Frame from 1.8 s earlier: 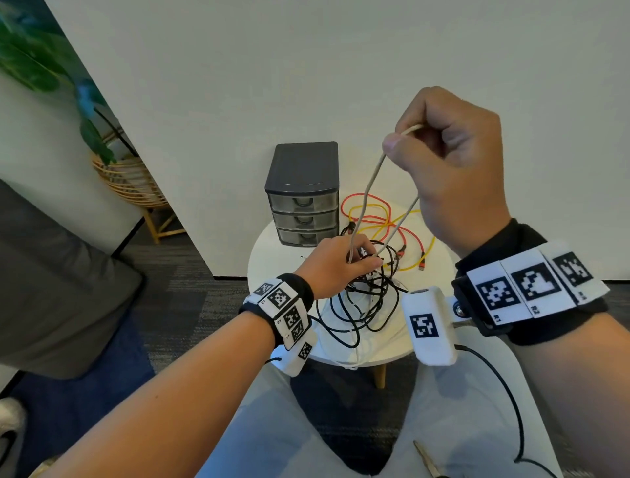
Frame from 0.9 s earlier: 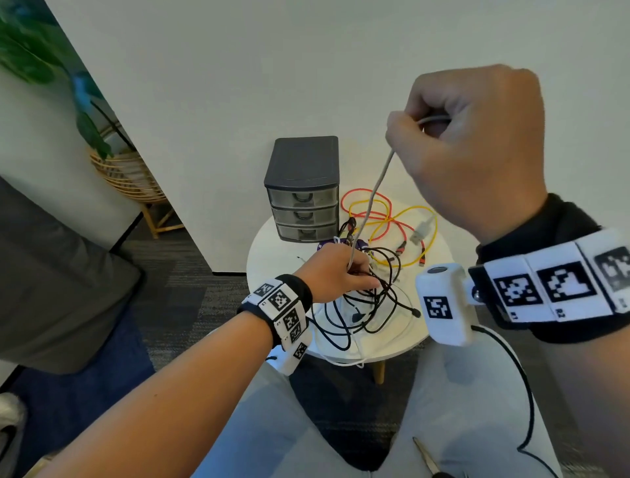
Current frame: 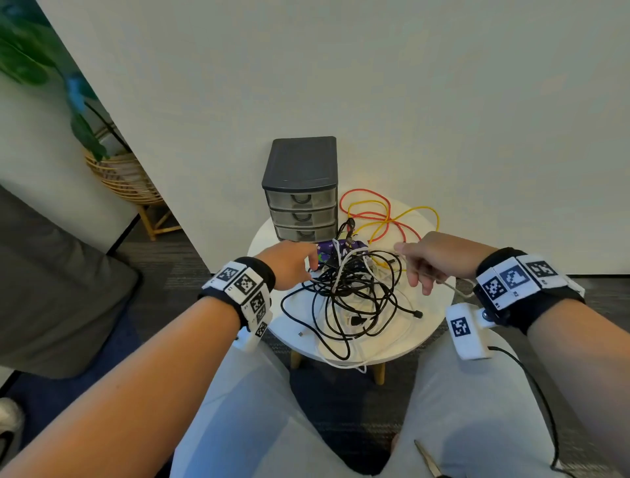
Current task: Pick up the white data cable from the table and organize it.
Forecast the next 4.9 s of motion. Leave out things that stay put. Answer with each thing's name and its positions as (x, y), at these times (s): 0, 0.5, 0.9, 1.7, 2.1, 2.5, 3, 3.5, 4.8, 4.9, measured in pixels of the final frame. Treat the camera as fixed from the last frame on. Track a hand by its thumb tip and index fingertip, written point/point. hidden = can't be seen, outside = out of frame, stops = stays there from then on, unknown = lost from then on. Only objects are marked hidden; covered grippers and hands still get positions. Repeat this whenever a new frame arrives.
off-white data cable: (389, 253) (357, 267) (355, 246) (371, 260) (369, 263) (373, 266) (366, 246) (381, 194) (365, 216) (373, 193)
tangled black cables: (349, 296) (354, 303) (355, 295) (354, 304) (357, 306) (355, 310) (354, 308) (353, 306) (351, 307) (349, 310)
left hand: (310, 272)/(314, 268) (348, 266)/(349, 264) (327, 266)/(337, 271) (336, 272)/(334, 280) (353, 272)/(340, 271) (351, 277)/(340, 275) (338, 279)/(334, 276) (337, 278)/(323, 276) (362, 261)/(360, 261) (358, 266)/(358, 262)
right hand: (396, 248)/(412, 286) (354, 261)/(370, 289) (364, 230)/(369, 251) (378, 256)/(385, 268) (374, 264)/(380, 274) (374, 277)/(388, 284) (378, 222)/(378, 231) (394, 187)/(389, 194) (377, 191)/(364, 214) (398, 161)/(379, 180)

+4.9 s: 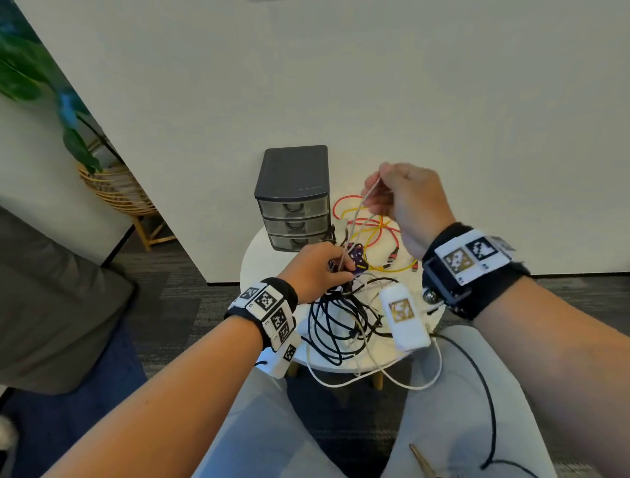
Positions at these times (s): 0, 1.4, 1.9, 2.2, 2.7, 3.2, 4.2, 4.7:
off-white data cable: (362, 202) (353, 229) (461, 141) (458, 158) (365, 251) (341, 259) (380, 160) (388, 127)
left hand: (350, 273)/(351, 269) (345, 282)/(347, 265) (338, 289)/(341, 272) (340, 275)/(339, 281) (347, 275)/(344, 269) (344, 264)/(341, 251) (345, 303)/(333, 272) (344, 298)/(323, 270)
right hand: (386, 170)/(367, 189) (363, 216)/(362, 236) (471, 70)/(466, 80) (455, 102)/(446, 117) (386, 235)/(379, 250) (360, 255)/(353, 262) (402, 152)/(397, 175) (406, 121)/(398, 128)

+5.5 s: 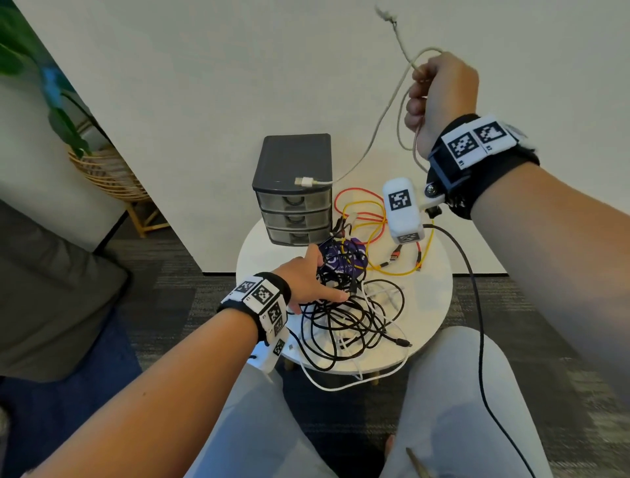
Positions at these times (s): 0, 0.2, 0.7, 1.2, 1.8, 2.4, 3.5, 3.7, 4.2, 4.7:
off-white data cable: (404, 79) (406, 103) (374, 232) (398, 239) (438, 250) stops
white USB cable: (345, 386) (345, 386) (345, 386) (345, 386) (362, 290) (396, 213) (377, 258) (377, 259) (397, 298) (322, 289)
left hand: (345, 298)/(323, 267) (345, 298)/(322, 267) (346, 300)/(323, 266) (341, 288)/(330, 270) (337, 284)/(335, 273) (310, 283)/(316, 269) (318, 340)/(294, 334) (304, 352)/(295, 331) (313, 286)/(321, 263) (310, 271)/(300, 286)
right hand: (425, 79)/(417, 81) (431, 110)/(422, 109) (370, 245)/(375, 230) (375, 256)/(380, 258) (366, 301)/(377, 311) (400, 164)/(398, 178) (379, 220)/(375, 222) (378, 228)/(369, 230) (380, 279)/(391, 293) (326, 279)/(316, 291)

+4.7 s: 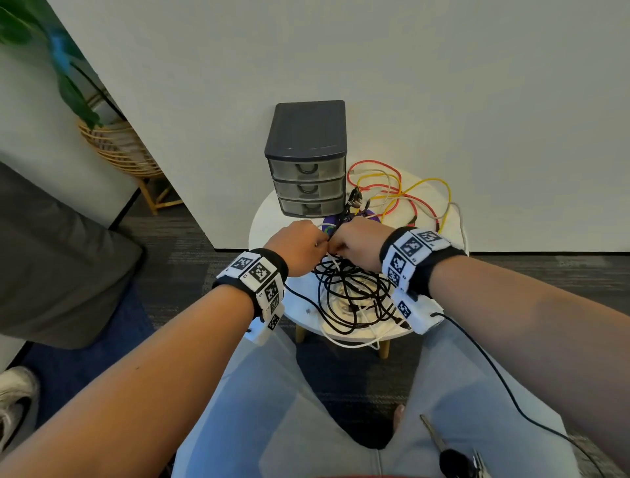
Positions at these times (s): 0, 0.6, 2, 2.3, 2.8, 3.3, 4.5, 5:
white USB cable: (335, 259) (333, 263) (349, 173) (351, 182) (352, 129) (363, 112) (358, 172) (372, 164)
tangled black cables: (352, 291) (353, 293) (347, 279) (348, 275) (358, 257) (355, 262) (354, 256) (348, 260)
left hand: (324, 240)/(313, 255) (330, 249)/(318, 259) (338, 228)/(329, 236) (334, 194)/(329, 210) (340, 204)/(336, 220) (324, 207)/(326, 229) (342, 215)/(321, 234) (338, 216)/(321, 237)
right hand: (340, 247)/(330, 260) (337, 252)/(334, 254) (370, 163)/(370, 169) (366, 163)/(346, 120) (370, 98)/(364, 120) (416, 121)/(404, 144) (377, 123)/(381, 152) (397, 104)/(398, 136)

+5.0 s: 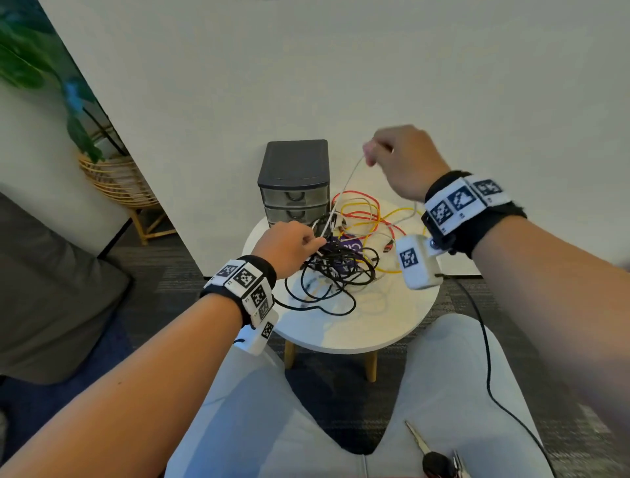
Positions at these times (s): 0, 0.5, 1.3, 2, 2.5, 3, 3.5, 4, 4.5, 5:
white USB cable: (346, 185) (347, 170) (357, 165) (373, 290) stops
tangled black cables: (333, 274) (334, 274) (325, 279) (306, 286) (307, 287) (312, 285) (313, 282) (315, 285) (331, 278) (328, 282)
second white cable: hidden hidden (321, 224) (321, 224) (315, 226) (318, 217) (327, 228) (330, 235) (339, 203) (360, 224)
left hand: (323, 236)/(308, 254) (327, 236)/(306, 257) (313, 234)/(310, 229) (305, 258)/(295, 232) (288, 260)/(284, 238) (291, 233)/(303, 221) (304, 223)/(317, 207) (320, 226)/(306, 211) (313, 262)/(320, 258) (308, 256)/(322, 249)
right hand: (368, 143)/(370, 168) (383, 140)/(378, 163) (376, 149)/(374, 164) (382, 220)/(356, 203) (340, 253)/(342, 242) (361, 211)/(367, 222) (373, 248)/(375, 258) (319, 242)/(325, 234) (354, 190)/(357, 202) (380, 212)/(382, 222)

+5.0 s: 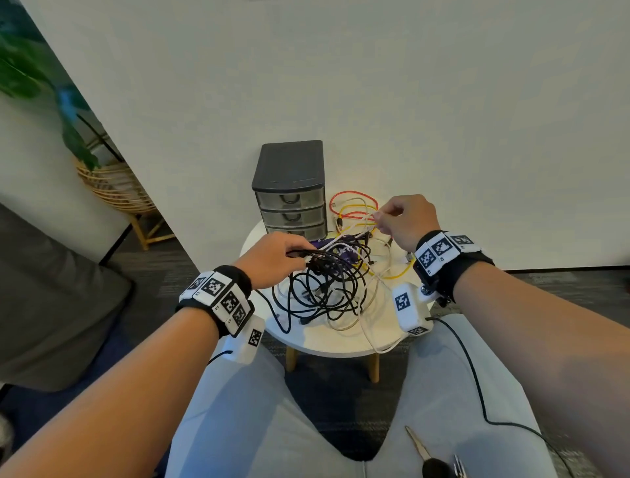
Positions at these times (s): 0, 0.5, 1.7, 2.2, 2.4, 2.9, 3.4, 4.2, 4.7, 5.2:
tangled black cables: (325, 286) (323, 289) (319, 302) (313, 310) (312, 311) (319, 293) (328, 291) (327, 307) stops
second white cable: (352, 228) (343, 241) (336, 257) (326, 258) (327, 256) (347, 196) (348, 167) (355, 186) (363, 113) (358, 227)
left hand: (304, 260)/(317, 252) (314, 260)/(314, 254) (329, 287)/(330, 280) (327, 286)/(306, 296) (328, 292)/(322, 281) (331, 247)/(330, 254) (343, 229)/(344, 231) (344, 192)/(342, 214) (337, 253)/(336, 255) (331, 236)/(329, 252)
right hand: (376, 213)/(379, 223) (343, 249)/(348, 247) (337, 247)/(337, 255) (325, 309)/(340, 305) (331, 290)/(330, 293) (353, 193)/(355, 196) (361, 168)/(360, 171) (356, 194)/(343, 178) (378, 102)/(378, 117) (353, 172)/(363, 194)

